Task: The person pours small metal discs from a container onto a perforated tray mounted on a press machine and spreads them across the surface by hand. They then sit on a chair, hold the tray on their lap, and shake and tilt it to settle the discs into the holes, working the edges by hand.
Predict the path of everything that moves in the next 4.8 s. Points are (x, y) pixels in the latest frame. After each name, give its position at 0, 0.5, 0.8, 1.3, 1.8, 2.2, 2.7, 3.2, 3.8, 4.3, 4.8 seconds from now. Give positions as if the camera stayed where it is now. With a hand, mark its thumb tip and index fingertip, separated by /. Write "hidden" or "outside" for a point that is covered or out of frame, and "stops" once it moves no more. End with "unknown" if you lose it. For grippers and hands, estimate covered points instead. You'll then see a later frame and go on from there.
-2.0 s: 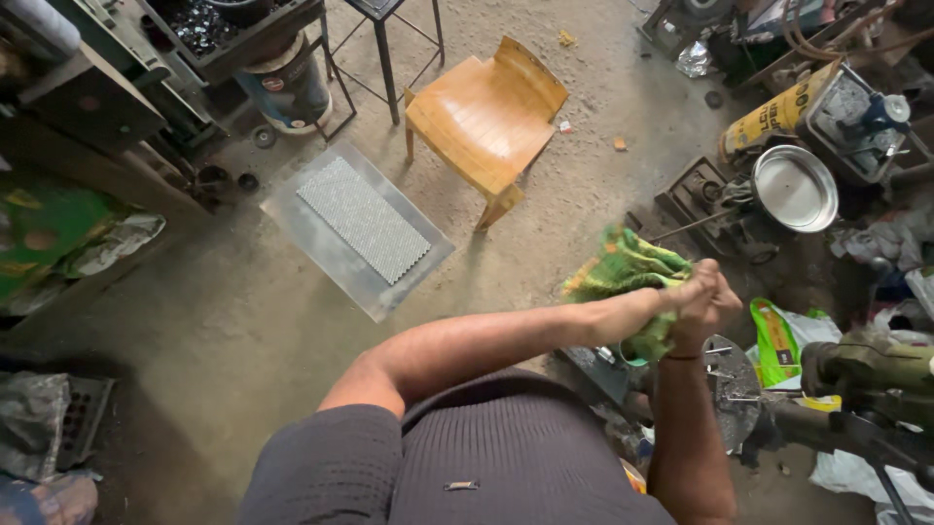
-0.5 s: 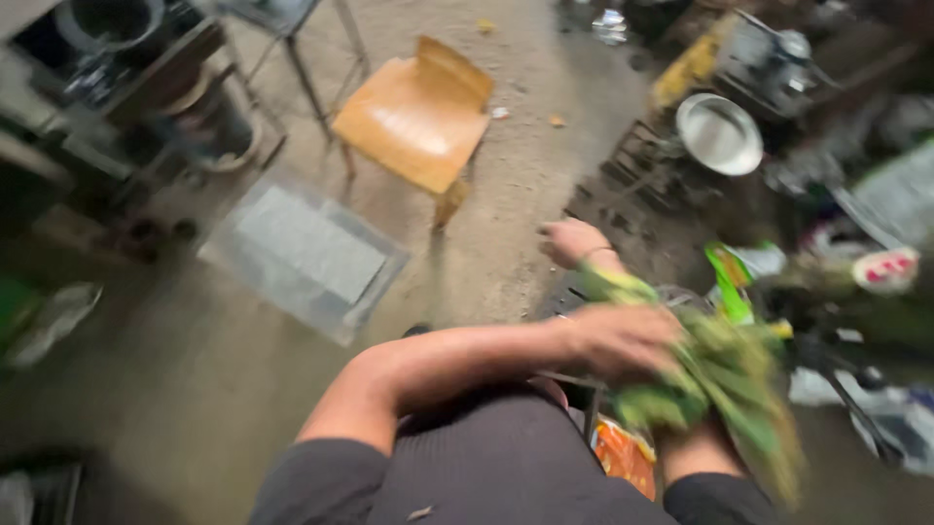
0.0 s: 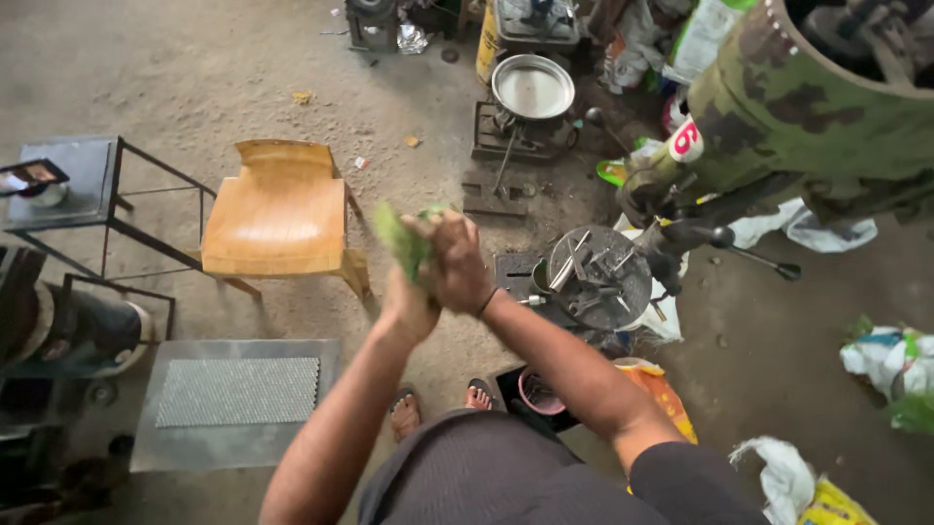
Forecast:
green cloth rag: (409, 244) (507, 206) (381, 346) (528, 238) (454, 244) (464, 244) (433, 250) (506, 281) (450, 291) (554, 310) (721, 202)
left hand: (393, 237)/(428, 228) (473, 289)/(473, 261) (446, 273)/(441, 258) (498, 307)/(506, 262) (451, 240)/(458, 239) (453, 232)/(457, 216) (441, 233)/(457, 239) (482, 306)/(533, 303) (431, 261)/(449, 268) (480, 302)/(509, 304) (450, 337)/(438, 330)
right hand: (412, 261)/(409, 234) (542, 181)/(509, 191) (350, 419)/(331, 397) (525, 234)/(532, 233) (463, 273)/(458, 264) (464, 297)/(464, 287) (454, 327)/(459, 299) (529, 249)/(516, 266) (472, 337)/(470, 310) (575, 323)/(562, 296) (720, 224)/(721, 215)

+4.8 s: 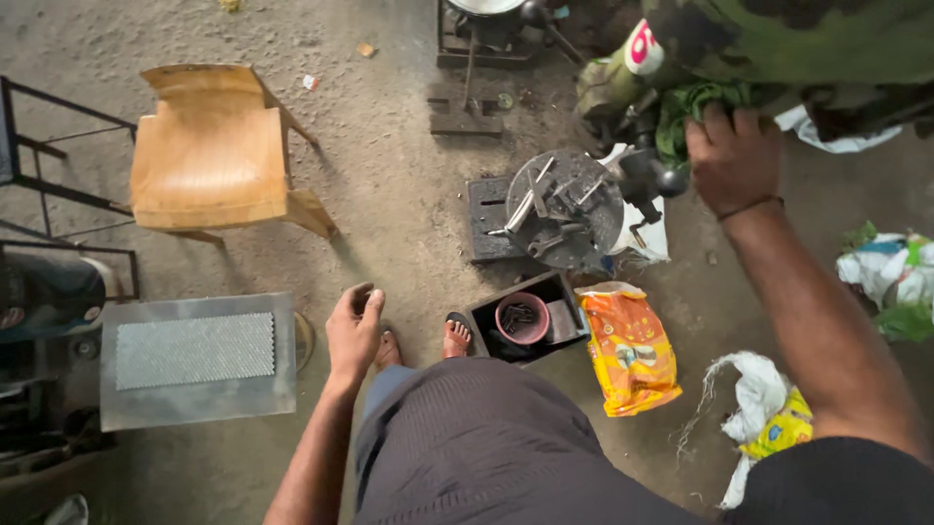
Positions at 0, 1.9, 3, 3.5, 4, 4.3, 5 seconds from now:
left hand: (378, 294)/(368, 285) outside unknown

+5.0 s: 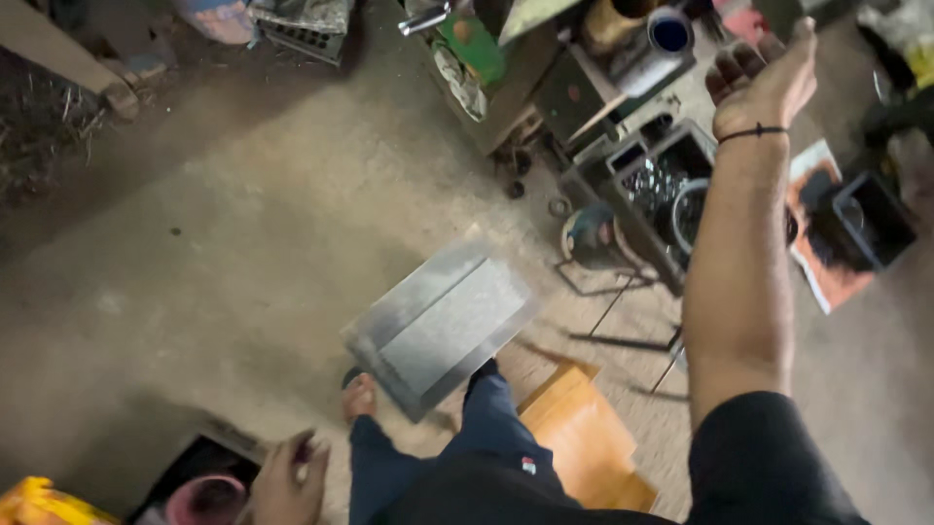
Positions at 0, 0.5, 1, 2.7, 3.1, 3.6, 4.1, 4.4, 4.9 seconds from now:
rectangular metal frame: hidden outside (679, 17) (503, 386) (459, 327) (449, 330) (451, 330) (457, 317) (448, 325)
left hand: (327, 435)/(311, 420) (447, 442)/(418, 430) (459, 415)/(438, 394) (351, 425)/(339, 417) (364, 385)/(376, 390) (367, 375)/(371, 383) (371, 372)/(375, 385) (374, 370)/(373, 370) (371, 369)/(369, 370)
right hand: (815, 18)/(763, 40) outside/(768, 18) (621, 121)/(608, 129) (604, 330)/(600, 323) (519, 243)/(525, 247) (502, 241)/(502, 238) (510, 241)/(508, 237) stops

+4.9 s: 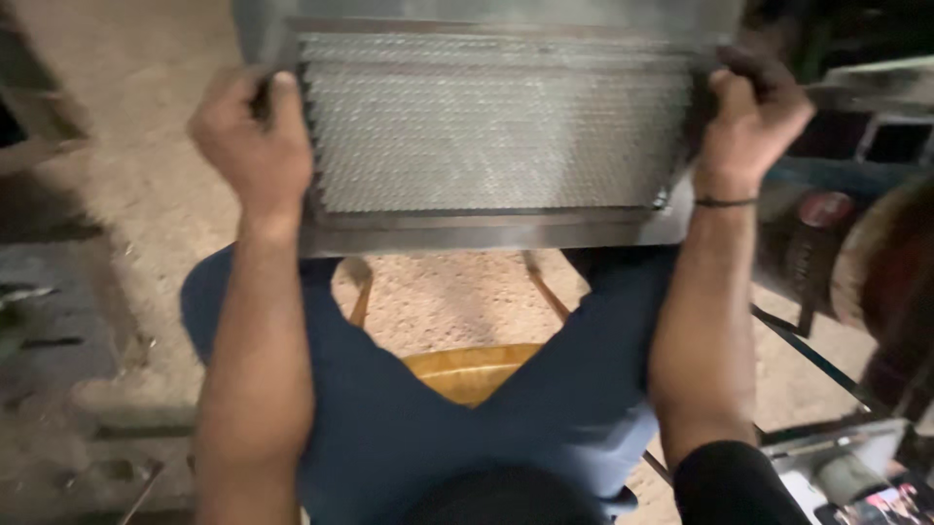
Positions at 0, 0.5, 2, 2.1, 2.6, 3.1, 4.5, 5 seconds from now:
rectangular metal frame: (493, 128) (487, 129) (493, 122) (493, 121) (504, 118) (510, 114) stops
left hand: (283, 78)/(277, 78) (275, 79)/(276, 76) (287, 72)/(279, 55) (285, 72)/(278, 53) (292, 62)/(281, 54) (293, 57)/(286, 42) stops
right hand: (731, 76)/(730, 53) (719, 73)/(723, 49) (706, 70)/(715, 54) (706, 68)/(715, 43) (707, 77)/(713, 52) (712, 73)/(716, 41) stops

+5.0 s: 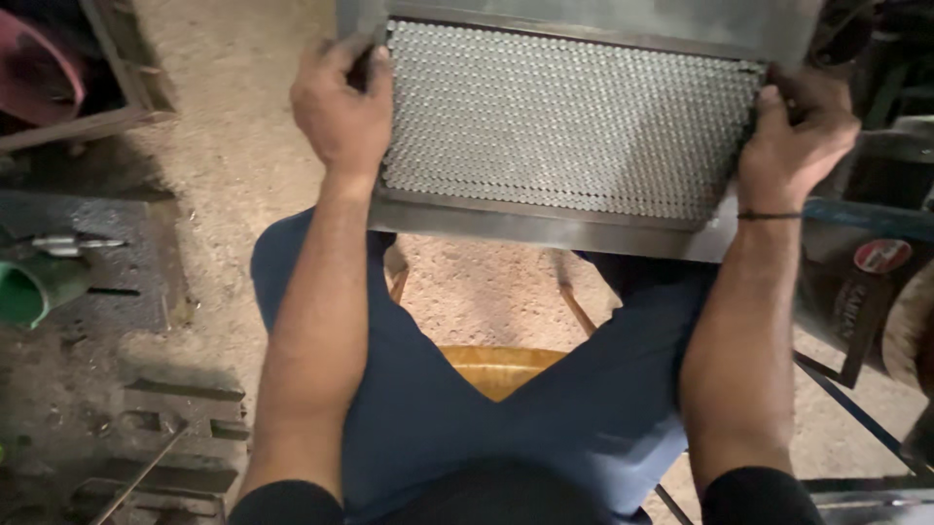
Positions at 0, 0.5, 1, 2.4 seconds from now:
left hand: (380, 51)/(367, 37) (387, 55)/(388, 23) (380, 58)/(390, 32) (370, 57)/(358, 41)

